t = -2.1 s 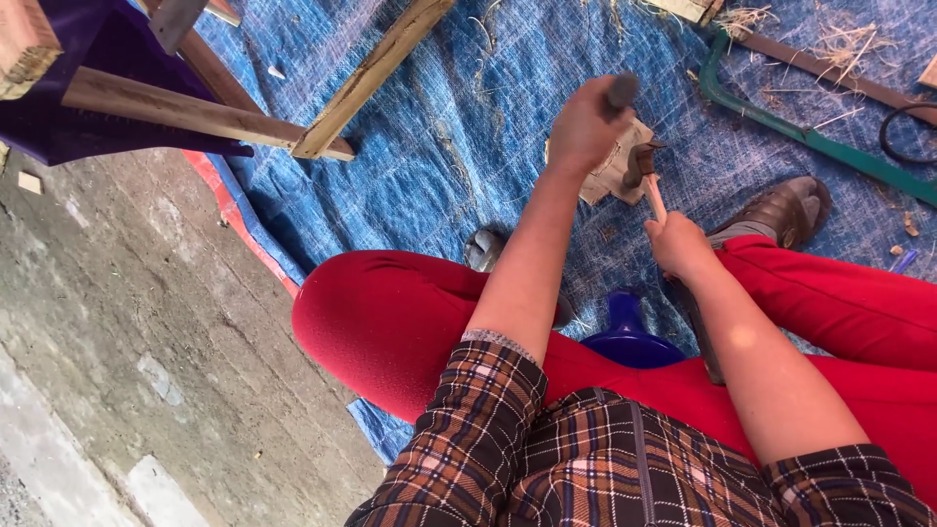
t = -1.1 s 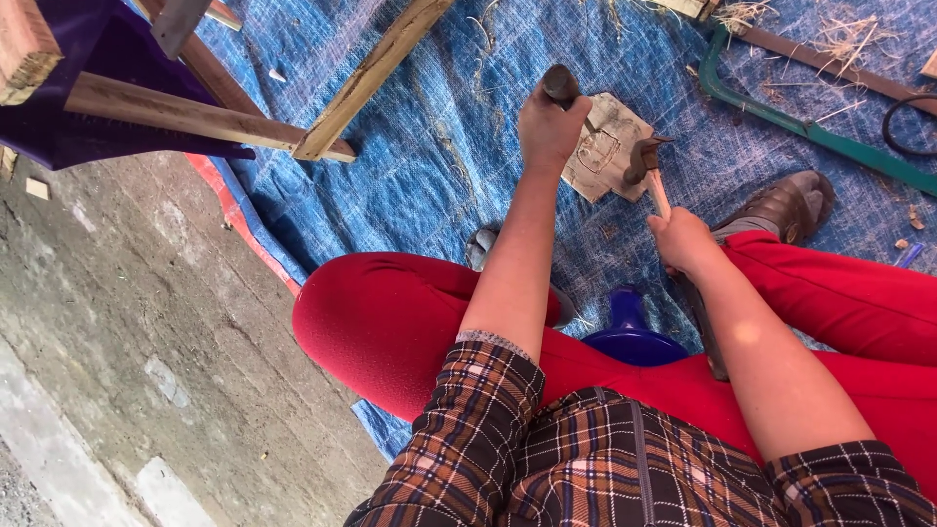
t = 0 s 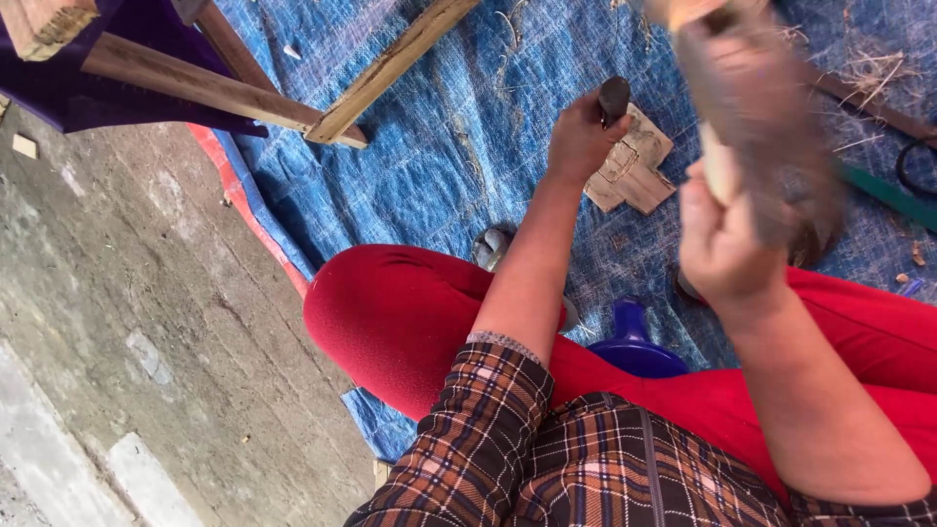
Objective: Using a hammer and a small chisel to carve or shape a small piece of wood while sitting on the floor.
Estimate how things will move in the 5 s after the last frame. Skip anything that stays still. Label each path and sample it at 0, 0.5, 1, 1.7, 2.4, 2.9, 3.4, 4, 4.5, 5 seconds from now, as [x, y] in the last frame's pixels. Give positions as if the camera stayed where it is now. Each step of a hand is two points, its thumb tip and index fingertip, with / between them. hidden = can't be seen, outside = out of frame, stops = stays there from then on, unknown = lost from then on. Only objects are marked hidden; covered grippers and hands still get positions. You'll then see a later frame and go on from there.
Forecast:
claw hammer with wooden handle: [723, 173] [755, 176] [816, 191] [807, 237] [776, 236] [760, 239] [742, 200] [714, 220] [729, 229] [734, 257]
small dark-handled chisel: [609, 111] [617, 112] [617, 119] [595, 114] [591, 117] [588, 120] [595, 130] [602, 125] [576, 117] [589, 118]
left hand: [628, 123]/[616, 96] [634, 126]/[629, 99] [634, 132]/[627, 106] [616, 122]/[603, 106] [611, 123]/[597, 115] [613, 121]/[597, 111] [619, 135]/[603, 125] [628, 126]/[606, 125] [598, 124]/[584, 117] [604, 125]/[597, 107]
right hand: [697, 184]/[695, 152] [719, 192]/[717, 173] [759, 207]/[767, 185] [769, 260]/[761, 258] [743, 251]/[744, 248] [729, 252]/[733, 248] [724, 232]/[708, 216] [667, 228]/[702, 206] [713, 235]/[699, 242] [707, 262]/[705, 261]

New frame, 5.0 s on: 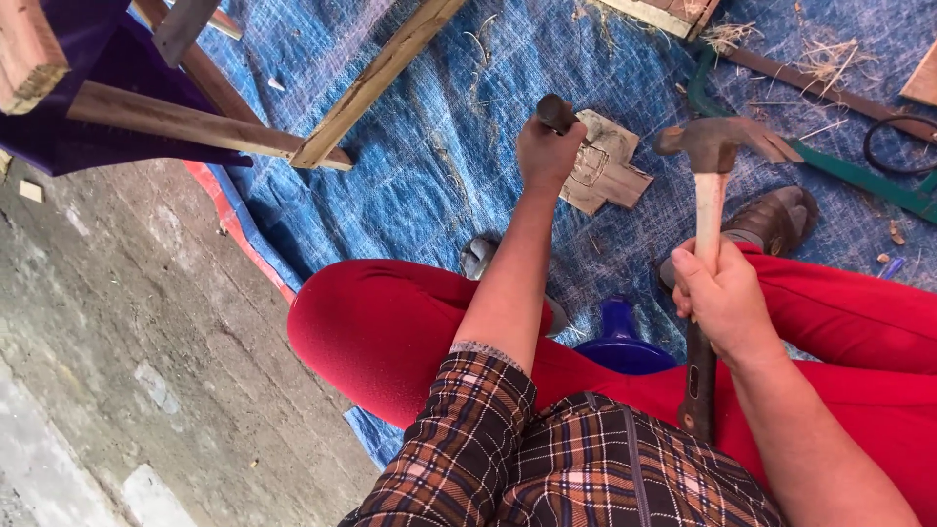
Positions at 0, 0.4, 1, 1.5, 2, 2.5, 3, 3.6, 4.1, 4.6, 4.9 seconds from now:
claw hammer with wooden handle: [707, 249] [704, 248] [667, 194] [683, 208] [681, 207] [669, 224] [667, 225] [665, 221] [664, 221] [750, 174] [669, 198]
small dark-handled chisel: [562, 122] [572, 119] [590, 122] [592, 122] [585, 122] [533, 123] [566, 115] [579, 120] [592, 124] [601, 127] [602, 128]
left hand: [578, 127]/[570, 111] [586, 131]/[580, 116] [610, 134]/[592, 132] [611, 133]/[595, 127] [605, 132]/[591, 126] [533, 115]/[519, 117] [580, 127]/[575, 105] [597, 132]/[588, 114] [613, 136]/[596, 114] [611, 143]/[609, 109] [617, 145]/[608, 117]
right hand: [681, 255]/[680, 254] [677, 255]/[677, 252] [643, 191]/[660, 184] [653, 216]/[651, 199] [662, 205]/[674, 216] [647, 232]/[662, 242] [657, 228]/[665, 242] [651, 227]/[663, 242] [651, 223]/[662, 240] [733, 201]/[719, 184] [656, 207]/[670, 202]

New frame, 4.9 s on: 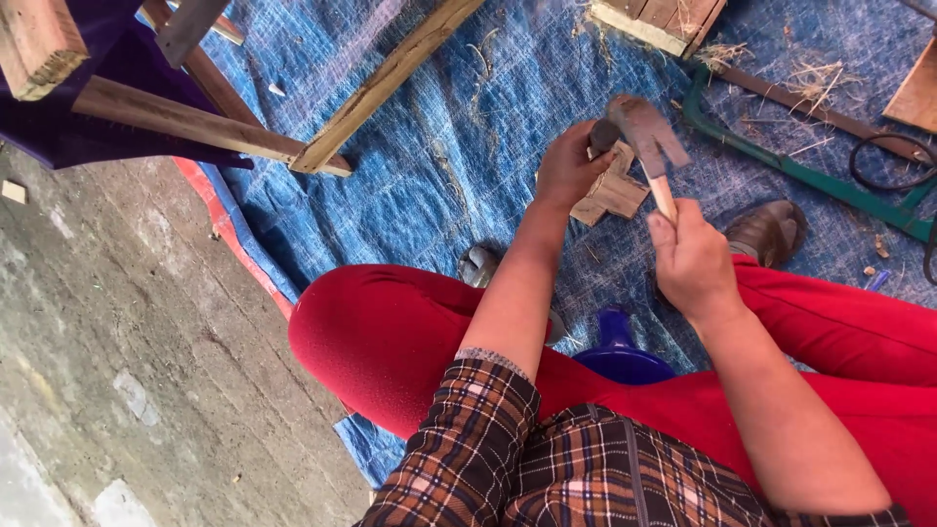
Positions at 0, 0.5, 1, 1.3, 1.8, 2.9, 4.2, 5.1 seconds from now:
claw hammer with wooden handle: [668, 209] [662, 216] [657, 225] [653, 229] [656, 226] [663, 223] [673, 203] [672, 221]
small dark-handled chisel: [600, 141] [600, 140] [601, 136] [535, 133] [575, 124] [592, 140] [606, 151] [608, 154]
left hand: [615, 158]/[606, 131] [621, 156]/[607, 133] [615, 150]/[604, 126] [538, 126]/[520, 128] [588, 130]/[583, 108] [597, 157]/[610, 130] [612, 172]/[617, 133] [623, 171]/[619, 142]
right hand: [655, 218]/[668, 214] [649, 226]/[648, 223] [648, 224]/[659, 236] [642, 229]/[657, 238] [647, 226]/[658, 236] [655, 220]/[661, 236] [665, 225]/[678, 215] [658, 236]/[672, 231]

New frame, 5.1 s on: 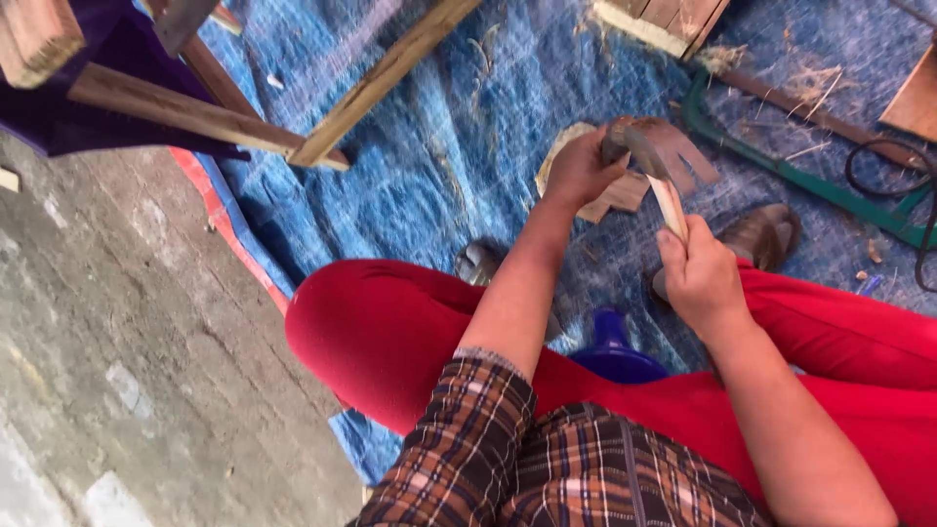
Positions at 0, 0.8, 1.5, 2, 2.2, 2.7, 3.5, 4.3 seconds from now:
claw hammer with wooden handle: [675, 220] [764, 250] [677, 217] [688, 220] [731, 244] [714, 216] [714, 215] [676, 214]
left hand: [626, 169]/[623, 139] [622, 176]/[628, 136] [623, 170]/[620, 148] [619, 169]/[623, 131] [621, 173]/[631, 141] [611, 160]/[612, 124] [612, 167]/[616, 138] [629, 165]/[616, 157]
right hand: [661, 235]/[675, 230] [739, 250]/[732, 239] [660, 224]/[676, 218] [673, 230]/[688, 221] [710, 246]/[707, 228] [693, 232]/[701, 225] [695, 235]/[696, 227] [658, 231]/[679, 227]

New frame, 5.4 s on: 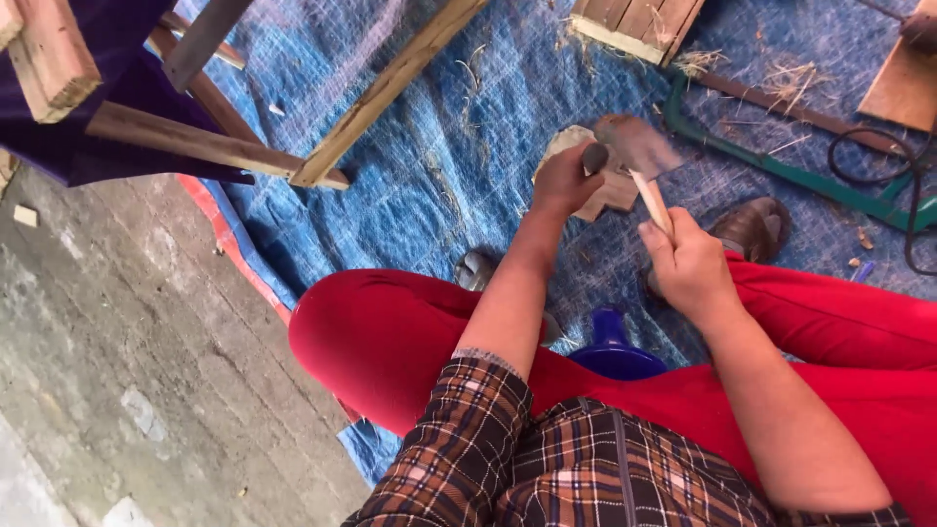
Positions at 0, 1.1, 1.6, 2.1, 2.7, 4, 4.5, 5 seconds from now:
claw hammer with wooden handle: [662, 220] [634, 274] [633, 270] [638, 270] [639, 272] [640, 278] [642, 277] [678, 209]
small dark-handled chisel: [591, 161] [563, 176] [562, 176] [567, 183] [571, 171] [560, 161] [558, 160] [568, 162]
left hand: [602, 184]/[593, 170] [585, 185]/[575, 170] [576, 195]/[572, 182] [585, 199]/[576, 189] [587, 183]/[578, 174] [568, 173]/[560, 143] [571, 169]/[557, 145] [584, 176]/[574, 153]
right hand: [640, 235]/[654, 233] [621, 254]/[618, 268] [617, 259]/[617, 270] [622, 258]/[620, 270] [621, 260]/[622, 271] [626, 262]/[627, 271] [627, 262]/[628, 269] [652, 218]/[655, 212]

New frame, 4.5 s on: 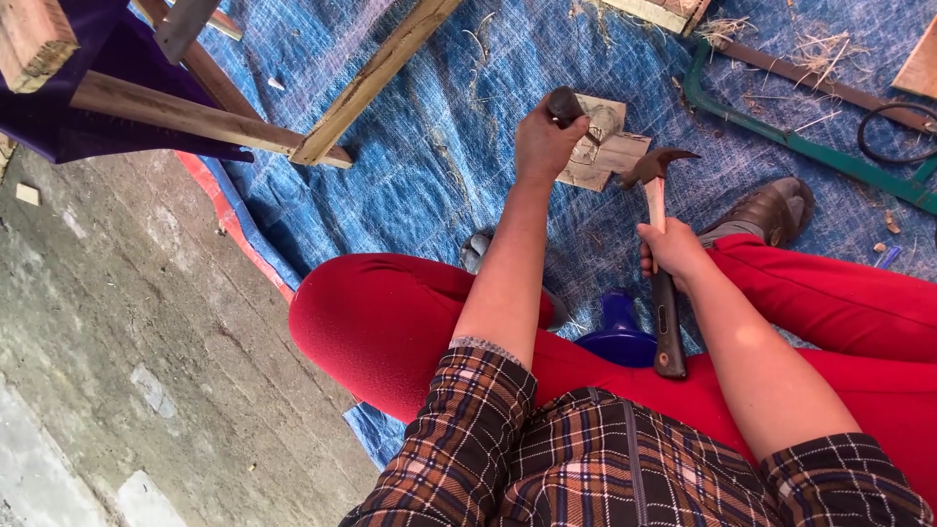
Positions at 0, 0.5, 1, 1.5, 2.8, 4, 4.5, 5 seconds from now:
claw hammer with wooden handle: [659, 244] [709, 168] [673, 193] [681, 187] [674, 216] stops
small dark-handled chisel: [571, 114] [583, 116] [594, 119] [594, 120] [575, 111] stops
left hand: [585, 124]/[571, 97] [600, 133]/[589, 105] [612, 128]/[600, 114] [607, 131]/[600, 108] [587, 124]/[583, 97] [593, 123]/[588, 105] [597, 119]/[587, 113] [598, 116]/[586, 110]
right hand: [644, 228]/[644, 236] [677, 179]/[681, 173] [644, 199]/[661, 184] [655, 189]/[674, 187] [657, 212]/[661, 220] [659, 210]/[672, 214] stops

